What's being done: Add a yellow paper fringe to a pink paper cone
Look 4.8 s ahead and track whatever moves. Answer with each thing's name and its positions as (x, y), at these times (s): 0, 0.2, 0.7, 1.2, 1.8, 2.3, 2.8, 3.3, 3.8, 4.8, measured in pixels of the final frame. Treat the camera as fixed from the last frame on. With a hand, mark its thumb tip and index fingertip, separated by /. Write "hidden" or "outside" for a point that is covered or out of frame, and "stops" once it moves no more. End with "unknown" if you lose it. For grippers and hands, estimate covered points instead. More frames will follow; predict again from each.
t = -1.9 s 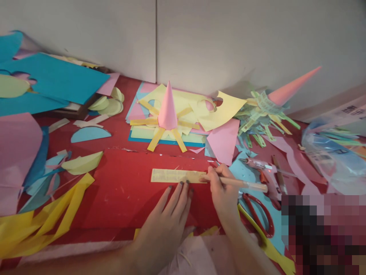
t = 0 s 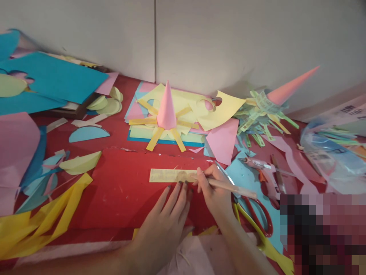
pale pink pen: (225, 186) (226, 186) (226, 186) (226, 187) (226, 187) (228, 185) (227, 185) (230, 185) stops
right hand: (199, 172)/(204, 184) (199, 173)/(204, 187) (201, 172)/(205, 187) (201, 171)/(205, 185) (201, 172)/(206, 186) (204, 169)/(209, 186) (203, 170)/(207, 188) (205, 169)/(209, 186) stops

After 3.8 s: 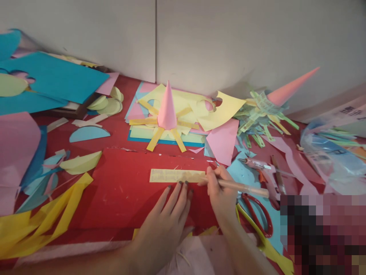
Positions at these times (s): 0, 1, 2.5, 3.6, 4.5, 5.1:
pale yellow paper strip: (178, 176) (179, 176) (179, 176) (180, 174) (192, 164) (209, 179)
pale pink pen: (234, 186) (231, 185) (231, 198) (218, 195) (221, 191) (280, 200)
left hand: (193, 222)/(189, 195) (194, 221)/(190, 195) (195, 222)/(190, 194) (150, 167)/(155, 163) (183, 152)/(176, 161) (145, 172)/(136, 180)
right hand: (208, 170)/(211, 185) (208, 170)/(209, 185) (214, 168)/(211, 161) (204, 170)/(204, 167) (198, 179)/(218, 146) (272, 175)/(263, 158)

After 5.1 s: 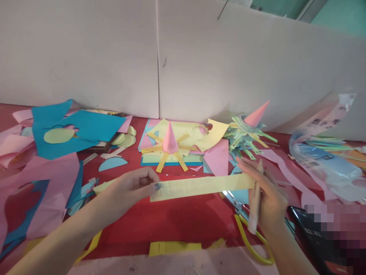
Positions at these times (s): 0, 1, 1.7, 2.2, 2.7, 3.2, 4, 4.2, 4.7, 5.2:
pale yellow paper strip: (203, 186) (192, 196) (184, 193) stops
pale pink pen: (256, 197) (212, 227) (221, 209) (212, 192) (210, 195) (211, 192) (210, 192) (210, 192) (208, 183) (211, 188)
left hand: (161, 183)/(155, 191) (197, 233)/(195, 213) (195, 234)/(190, 207) (196, 231)/(189, 208) (196, 233)/(189, 211) (195, 233)/(189, 212) (197, 234)/(189, 211) (198, 232)/(190, 211) (209, 235)/(194, 207) (204, 226)/(196, 206)
right hand: (250, 180)/(238, 168) (205, 211)/(193, 195) (199, 185)/(193, 182) (196, 181)/(193, 186) (190, 185)/(194, 189) (190, 185)/(195, 195) (190, 185)/(196, 195) (192, 184)/(198, 194) (198, 175)/(197, 185) (192, 181)/(200, 193)

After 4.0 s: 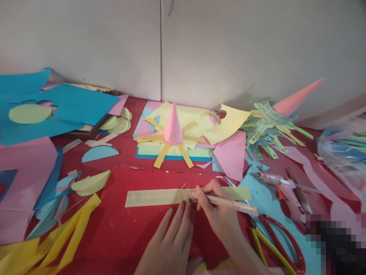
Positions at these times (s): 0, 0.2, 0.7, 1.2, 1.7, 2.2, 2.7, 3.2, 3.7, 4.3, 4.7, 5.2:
pale pink pen: (224, 202) (224, 203) (222, 189) (226, 197) (224, 197) (231, 196) (234, 197) (230, 199) (229, 198) (228, 196) (229, 196) (230, 193)
left hand: (202, 251)/(192, 218) (203, 251)/(193, 219) (217, 252)/(199, 215) (210, 239)/(202, 213) (210, 240)/(202, 215) (212, 240)/(200, 219) (211, 239)/(200, 216) (212, 239)/(201, 214) (211, 241)/(201, 215) (212, 240)/(202, 209) (206, 237)/(201, 209) (209, 237)/(201, 211)
right hand: (197, 189)/(204, 202) (199, 188)/(206, 202) (209, 177)/(205, 189) (200, 184)/(209, 201) (201, 185)/(209, 201) (206, 182)/(211, 200) (207, 182)/(215, 203) (203, 183)/(211, 202) (202, 183)/(210, 200) (204, 183)/(213, 201) (203, 183)/(212, 200) (204, 180)/(211, 198)

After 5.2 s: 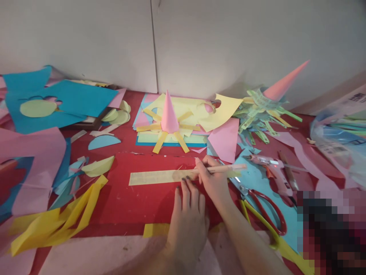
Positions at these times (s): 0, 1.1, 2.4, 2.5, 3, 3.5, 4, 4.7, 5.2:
pale pink pen: (219, 169) (218, 171) (220, 170) (219, 171) (221, 170) (221, 169) (227, 174) (222, 174) (212, 173)
right hand: (197, 159)/(204, 175) (196, 161)/(202, 176) (199, 159)/(204, 175) (198, 160)/(204, 175) (200, 161)/(205, 175) (201, 162)/(204, 175) (202, 159)/(208, 174) (197, 160)/(202, 173) (189, 164)/(198, 177)

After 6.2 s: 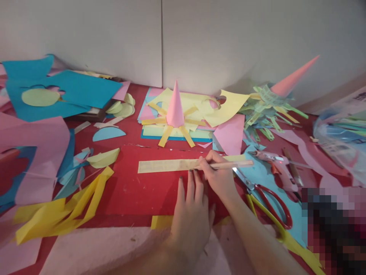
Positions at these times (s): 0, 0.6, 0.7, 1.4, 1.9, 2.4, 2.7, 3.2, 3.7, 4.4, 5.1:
pale pink pen: (224, 164) (224, 164) (225, 164) (230, 164) (229, 162) (230, 163) (229, 164) (231, 163) (233, 163) (234, 162) (244, 167)
right hand: (200, 157)/(208, 170) (201, 156)/(208, 169) (201, 156)/(208, 169) (204, 156)/(211, 169) (205, 157)/(214, 170) (207, 156)/(211, 168) (207, 156)/(213, 168) (209, 155)/(214, 167) (211, 156)/(216, 167) (212, 158)/(216, 167) (218, 150)/(221, 164)

